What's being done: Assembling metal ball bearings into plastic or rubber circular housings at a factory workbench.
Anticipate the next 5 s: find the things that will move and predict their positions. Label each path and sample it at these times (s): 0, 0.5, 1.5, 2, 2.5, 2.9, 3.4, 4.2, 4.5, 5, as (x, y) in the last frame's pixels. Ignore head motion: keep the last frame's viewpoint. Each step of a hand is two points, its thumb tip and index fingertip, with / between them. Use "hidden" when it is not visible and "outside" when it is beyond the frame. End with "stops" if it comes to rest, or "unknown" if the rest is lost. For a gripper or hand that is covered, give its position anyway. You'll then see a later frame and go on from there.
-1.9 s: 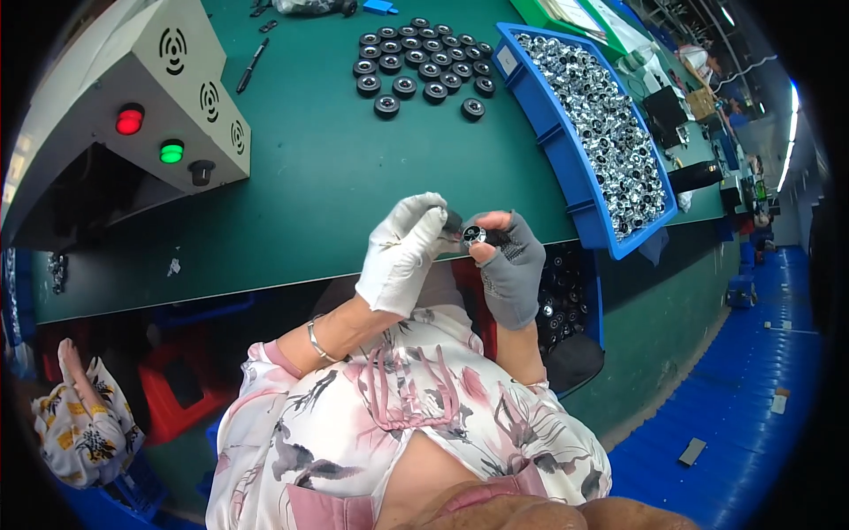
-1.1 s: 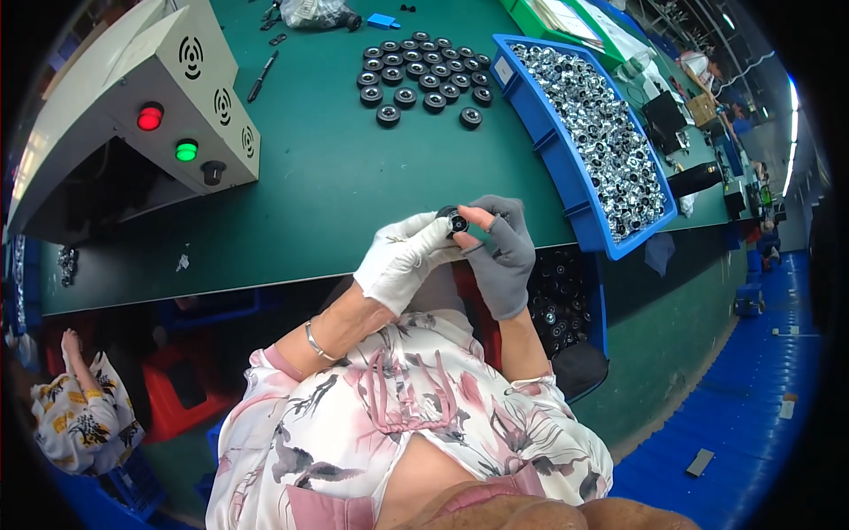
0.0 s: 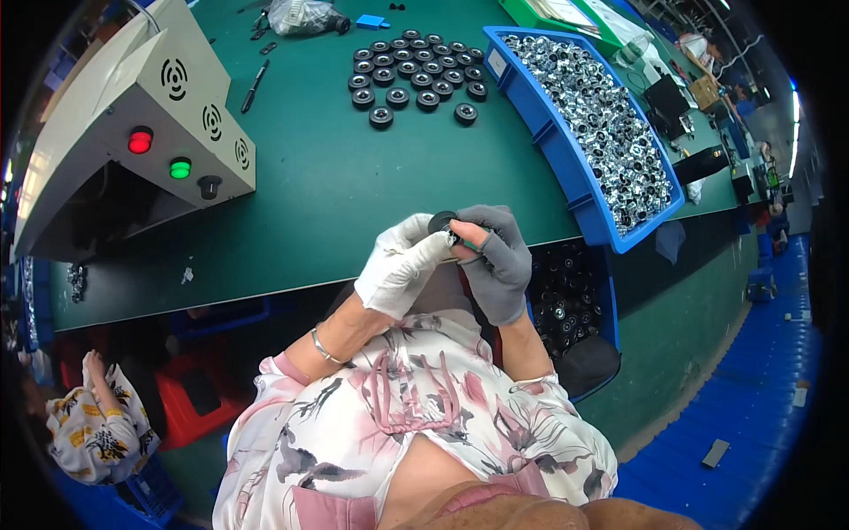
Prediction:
black rubber tire: (443, 224) (448, 226) (440, 229) (432, 236) (425, 194) (431, 203) (413, 222) (412, 216) (407, 222) (417, 215)
chrome wheel hub: (452, 237) (450, 238) (440, 240) (437, 228) (434, 217) (431, 209) hidden hidden hidden hidden
left hand: (442, 238)/(452, 224) (451, 246)/(446, 222) (446, 244)/(433, 221) (447, 248)/(426, 223) (433, 198)/(415, 182) (431, 208)/(426, 195) (422, 226)/(414, 209) (422, 223)/(418, 208) (414, 227)/(411, 213) (423, 219)/(418, 206)
right hand: (452, 248)/(456, 224) (453, 248)/(462, 214) (442, 242)/(444, 218) (439, 253)/(439, 223) (425, 210)/(435, 181) (441, 218)/(441, 191) (433, 235)/(425, 209) (431, 229)/(428, 210) (431, 233)/(428, 215) (436, 230)/(437, 212)

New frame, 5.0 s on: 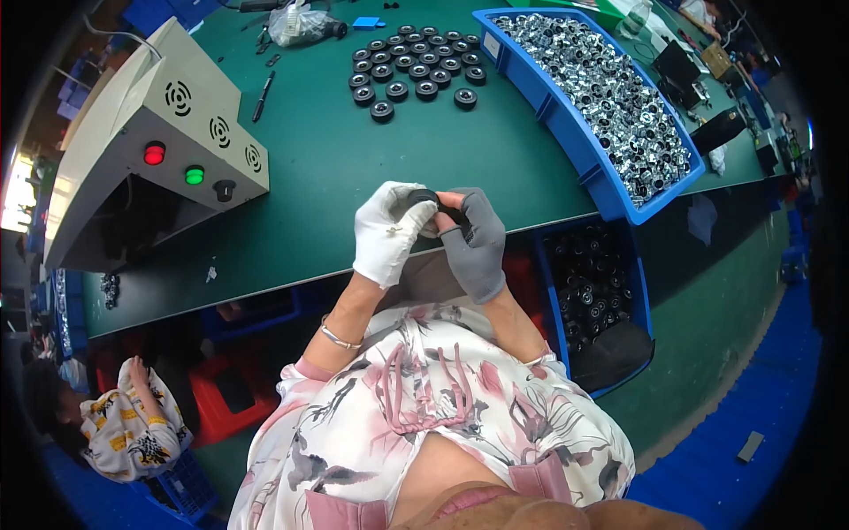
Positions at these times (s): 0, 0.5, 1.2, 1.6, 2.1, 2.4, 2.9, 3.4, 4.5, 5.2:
black rubber tire: (422, 201) (421, 198) (428, 193) (418, 193) (424, 188) (419, 185) (422, 187) (421, 189) (428, 185) (429, 191)
left hand: (429, 205)/(423, 194) (430, 203)/(426, 190) (425, 201)/(420, 179) (422, 198)/(418, 186) (426, 197)/(422, 177) (426, 189)/(419, 173) (425, 195)/(417, 168) (411, 191)/(407, 173) (418, 195)/(416, 169) (414, 185)/(437, 189)
right hand: (443, 216)/(441, 197) (446, 207)/(432, 185) (442, 198)/(434, 183) (437, 202)/(424, 179) (443, 194)/(434, 177) (439, 192)/(427, 169) (439, 190)/(428, 170) (428, 197)/(418, 170) (448, 180)/(425, 175) (425, 209)/(420, 174)

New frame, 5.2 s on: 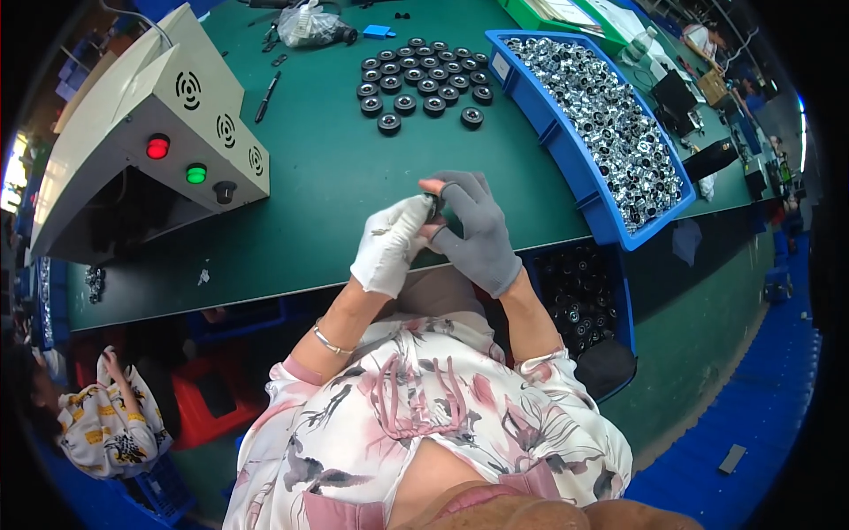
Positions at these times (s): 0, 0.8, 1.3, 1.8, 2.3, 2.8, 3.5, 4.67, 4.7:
black rubber tire: (435, 208) (436, 218) (444, 220) (452, 222) (455, 220) (450, 212) (440, 219) (432, 214) (431, 213)
chrome wheel hub: (436, 209) (437, 218) (450, 220) (450, 218) (450, 215) (450, 213) hidden hidden hidden
left hand: (421, 201)/(441, 206) (409, 197)/(439, 203) (425, 202)/(450, 213) (441, 208)/(459, 212) (439, 204)/(457, 214) (438, 214)/(449, 210) (450, 231)/(442, 216) (433, 222)/(424, 202) (432, 221)/(423, 199)
right hand: (429, 226)/(428, 191) (425, 236)/(435, 201) (431, 236)/(440, 203) (437, 238)/(446, 205) (444, 233)/(447, 200) (457, 221)/(451, 193) (451, 221)/(448, 204) (447, 209)/(441, 207) (446, 209)/(440, 207)

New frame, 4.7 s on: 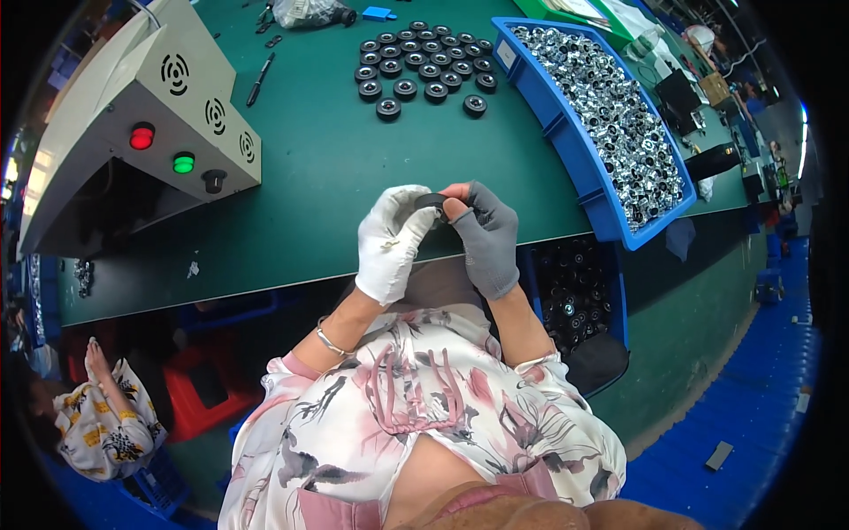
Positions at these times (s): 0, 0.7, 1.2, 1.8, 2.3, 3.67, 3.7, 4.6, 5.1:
chrome wheel hub: hidden (429, 203) (432, 210) (435, 211) (440, 210) (445, 212) (445, 212) (439, 210) (438, 208)
left hand: (432, 212)/(423, 188) (415, 197)/(418, 180) (376, 188)/(414, 186) (404, 197)/(416, 184) (417, 201)/(422, 187) (419, 198)/(437, 203) (420, 199)/(438, 204) (430, 204)/(441, 203) (429, 199)/(441, 193)
right hand: (447, 200)/(441, 197) (449, 202)/(434, 184) (439, 225)/(430, 189) (442, 224)/(431, 188) (436, 231)/(436, 191) (429, 236)/(435, 195) (429, 236)/(435, 196) (453, 212)/(447, 212) (447, 218)/(449, 199)

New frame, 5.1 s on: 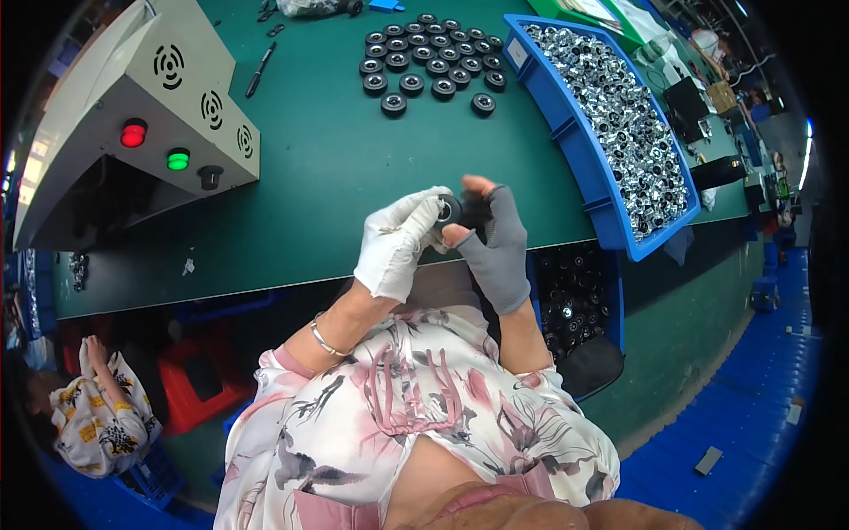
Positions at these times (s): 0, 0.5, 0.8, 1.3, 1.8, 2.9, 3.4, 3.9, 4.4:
black rubber tire: (447, 211) (453, 225) (457, 227) (453, 226) (452, 225) (447, 218) (446, 212) (446, 204) (448, 196)
chrome wheel hub: (443, 211) hidden hidden hidden hidden hidden hidden (434, 207) (431, 187)
left hand: (433, 202)/(446, 195) (456, 220)/(465, 208) (460, 229)/(467, 208) (460, 231)/(463, 210) (462, 229)/(465, 209) (446, 220)/(446, 213) (430, 203)/(442, 208) (433, 193)/(444, 193) (436, 184)/(450, 195)
right hand: (452, 222)/(454, 202) (447, 237)/(456, 206) (453, 236)/(459, 209) (446, 243)/(453, 211) (451, 241)/(450, 209) (464, 212)/(455, 217) (461, 218)/(451, 215) (448, 222)/(450, 208) (459, 214)/(455, 192)

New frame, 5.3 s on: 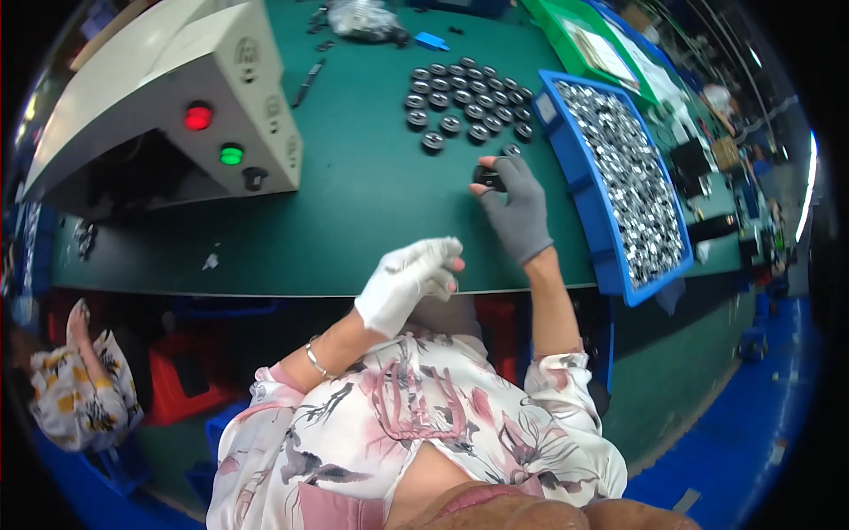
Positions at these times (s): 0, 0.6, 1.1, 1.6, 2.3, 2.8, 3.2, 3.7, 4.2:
black rubber tire: (487, 176) (508, 149) (528, 167) stops
black rubber tire: hidden hidden hidden hidden hidden hidden (300, 230) (440, 262) (467, 272)
left hand: (432, 241)/(451, 245) (190, 188)/(167, 176) (200, 155)/(187, 136) (224, 128)/(216, 105) (231, 127)/(229, 101) (195, 159)/(187, 142) (315, 247)/(287, 200) (445, 284)/(435, 225) (469, 294)/(463, 234)
right hand: (477, 189)/(484, 166) (503, 150)/(518, 133) (652, 488)/(587, 514) (671, 466)/(614, 497) (665, 481)/(599, 525) (633, 490)/(575, 497) (617, 495)/(573, 491) (648, 239)/(637, 235) (634, 214)/(635, 211)

